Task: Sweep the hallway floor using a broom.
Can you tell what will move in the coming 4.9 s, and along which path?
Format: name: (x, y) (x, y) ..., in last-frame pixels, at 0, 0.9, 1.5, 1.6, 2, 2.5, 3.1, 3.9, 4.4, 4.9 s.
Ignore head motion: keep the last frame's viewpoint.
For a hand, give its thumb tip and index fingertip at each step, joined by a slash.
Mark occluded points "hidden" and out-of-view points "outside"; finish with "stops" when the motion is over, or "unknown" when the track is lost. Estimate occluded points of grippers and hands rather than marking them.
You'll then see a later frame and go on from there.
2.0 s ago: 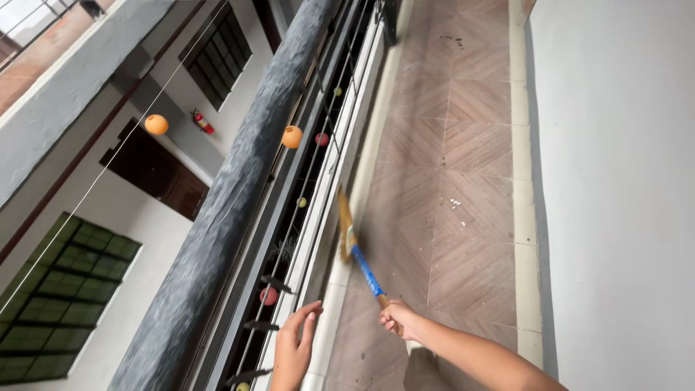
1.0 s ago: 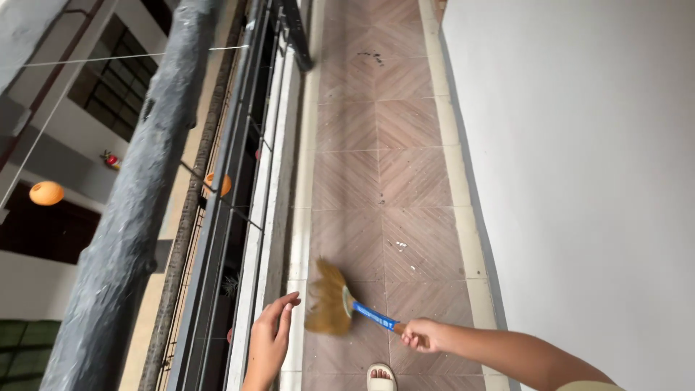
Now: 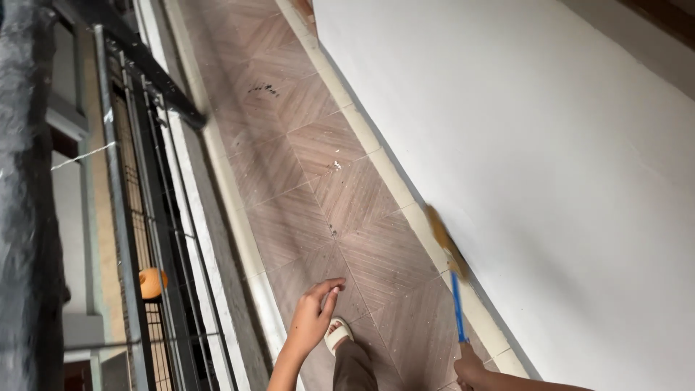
grass broom with blue handle: (453, 269) (407, 148) (337, 137) (336, 122) (385, 147) (345, 90) (366, 102) (329, 165) (298, 58) (297, 142)
left hand: (333, 290)/(339, 280) (330, 197)/(334, 192) (321, 155)/(325, 150) (319, 142)/(324, 138) (325, 84)/(331, 80) (307, 69)/(312, 67) (295, 70)/(297, 71) (297, 56)/(295, 58) (280, 54)/(278, 57) (245, 26)/(245, 28)
right hand: (459, 361)/(460, 333) (426, 228)/(423, 209) (389, 189)/(381, 178) (389, 182)/(381, 169) (391, 184)/(388, 184) (382, 142)/(381, 132) (384, 124)/(382, 123) (363, 152)/(360, 156) (346, 102)/(346, 101) (322, 131)/(319, 133)

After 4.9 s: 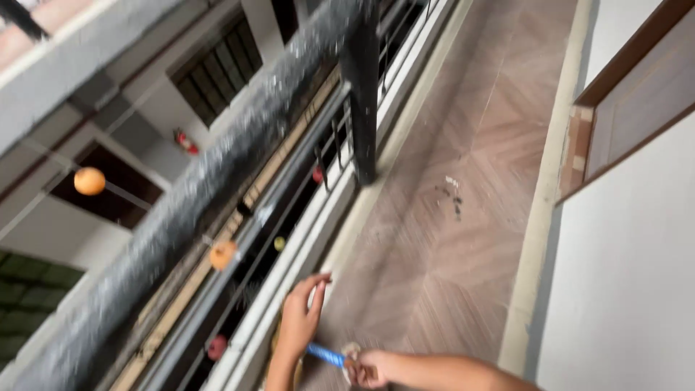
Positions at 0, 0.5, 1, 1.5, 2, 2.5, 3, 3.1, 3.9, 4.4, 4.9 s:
grass broom with blue handle: (315, 350) (415, 216) (348, 210) (405, 153) (429, 188) (495, 153) (493, 254) (474, 238) (515, 185) (475, 126) (501, 128)
left hand: (322, 281)/(327, 272) (308, 251)/(314, 247) (321, 194)/(327, 188) (337, 166)/(342, 164) (352, 131)/(359, 130) (423, 101)/(429, 104) (436, 91)/(443, 94) (424, 87)/(429, 90) (448, 69)/(454, 71) (428, 49)/(431, 52) (458, 34)/(459, 37)
right hand: (350, 368)/(346, 365) (404, 289)/(403, 283) (376, 257)/(375, 253) (394, 234)/(402, 216) (427, 220)/(427, 217) (465, 240)/(476, 229) (451, 249)/(455, 250) (440, 229)/(443, 229) (470, 222)/(478, 221) (470, 164)/(471, 162) (492, 161)/(492, 157)

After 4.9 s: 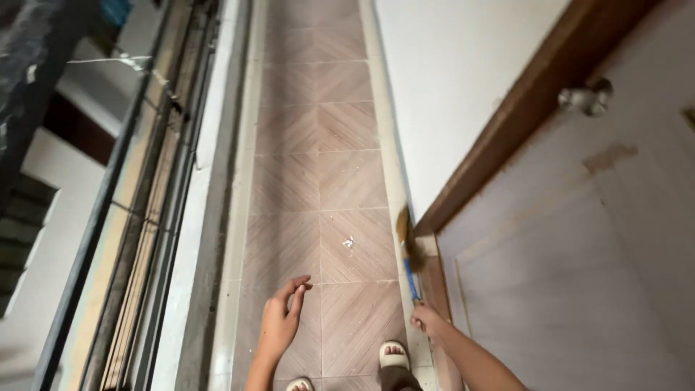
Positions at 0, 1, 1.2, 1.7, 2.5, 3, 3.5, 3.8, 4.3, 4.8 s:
grass broom with blue handle: (407, 254) (318, 299) (339, 252) (299, 157) (321, 204) (260, 201) (326, 150) (284, 197) (339, 196) (388, 191)
left hand: (303, 284)/(308, 274) (294, 213)/(284, 201) (276, 220)/(267, 209) (262, 198)/(256, 190) (225, 208)/(222, 200) (236, 204)/(236, 195) (231, 228)/(232, 220) (243, 209)/(244, 202) (241, 229)/(243, 222) (325, 163)/(330, 157)
right hand: (414, 308)/(413, 296) (356, 299)/(354, 298) (366, 252)/(365, 252) (334, 239)/(333, 236) (342, 225)/(341, 228) (293, 251)/(294, 245) (319, 211)/(319, 203) (317, 264)/(314, 247) (355, 239)/(354, 237) (400, 260)/(404, 249)

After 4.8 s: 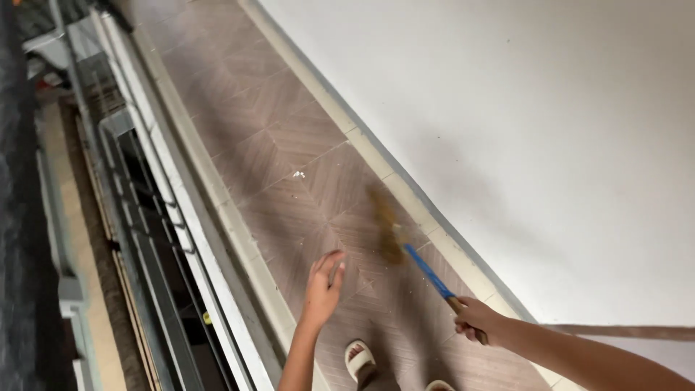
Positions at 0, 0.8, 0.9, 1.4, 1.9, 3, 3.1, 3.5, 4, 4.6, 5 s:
grass broom with blue handle: (404, 244) (367, 193) (353, 169) (391, 166) (313, 121) (301, 162) (302, 196) (324, 190) (278, 158) (315, 117) (297, 147)
left hand: (339, 269)/(340, 256) (288, 220)/(290, 210) (287, 213)/(289, 203) (292, 196)/(290, 190) (296, 183)/(293, 180) (287, 180)/(285, 177) (286, 171)/(284, 169) (279, 182)/(275, 177) (281, 174)/(279, 172) (267, 168)/(264, 166) (267, 125)/(266, 122)
right hand: (455, 321)/(449, 300) (382, 231)/(382, 230) (387, 219)/(384, 213) (397, 197)/(396, 195) (362, 189)/(358, 182) (362, 199)/(359, 197) (359, 214)/(357, 212) (355, 196)/(357, 195) (341, 196)/(338, 192) (344, 154)/(346, 158) (362, 160)/(358, 159)

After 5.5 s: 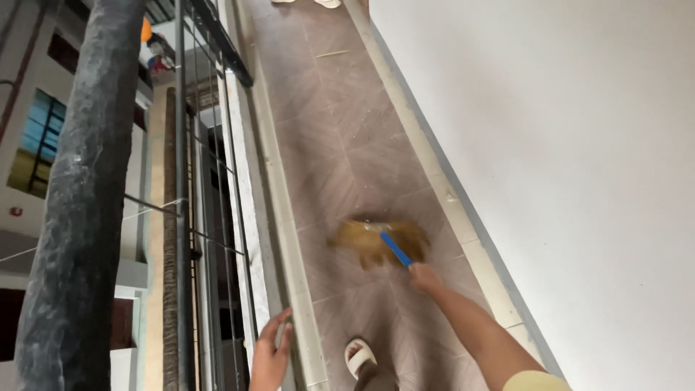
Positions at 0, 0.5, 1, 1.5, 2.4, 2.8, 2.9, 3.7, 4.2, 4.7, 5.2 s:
grass broom with blue handle: (382, 237) (428, 204) (411, 190) (354, 197) (340, 156) (353, 212) (362, 193) (364, 208) (344, 119) (452, 148) (344, 95)
left hand: (289, 322)/(290, 306) (307, 280)/(307, 262) (332, 252)/(328, 239) (351, 218)/(345, 211) (331, 218)/(329, 212) (328, 195)/(326, 188) (327, 197)/(326, 190) (312, 208)/(311, 200) (305, 191)/(306, 184) (330, 122)/(333, 118) (313, 71)/(317, 68)
right hand: (413, 270)/(413, 269) (478, 312)/(475, 285) (424, 221)/(429, 223) (408, 268)/(408, 268) (395, 217)/(392, 211) (386, 222)/(392, 220) (387, 202)/(392, 205) (384, 206)/(387, 204) (396, 174)/(391, 173) (438, 193)/(440, 187) (370, 133)/(368, 129)

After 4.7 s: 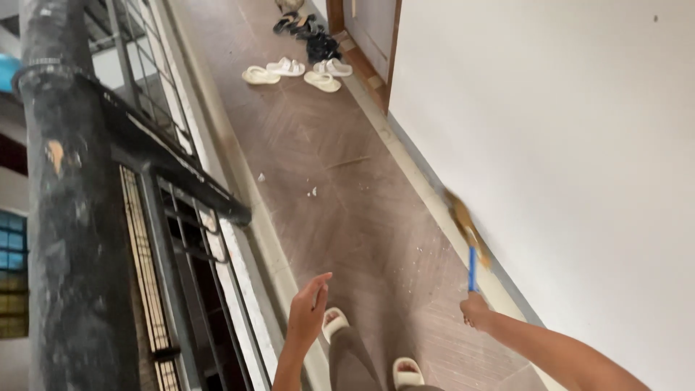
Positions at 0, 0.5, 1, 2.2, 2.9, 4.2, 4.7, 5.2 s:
grass broom with blue handle: (470, 243) (335, 197) (410, 157) (426, 129) (375, 78) (321, 164) (299, 93) (278, 149)
left hand: (324, 285)/(327, 275) (293, 218)/(298, 209) (282, 187)/(284, 174) (311, 107)/(313, 107) (302, 98)/(302, 98) (274, 93)/(271, 95) (263, 103)/(261, 107) (245, 91)/(243, 95)
right hand: (464, 304)/(464, 292) (372, 240)/(368, 233) (424, 218)/(421, 208) (428, 156)/(429, 155) (412, 123)/(406, 118) (353, 157)/(350, 159) (328, 107)/(330, 108) (318, 145)/(317, 144)

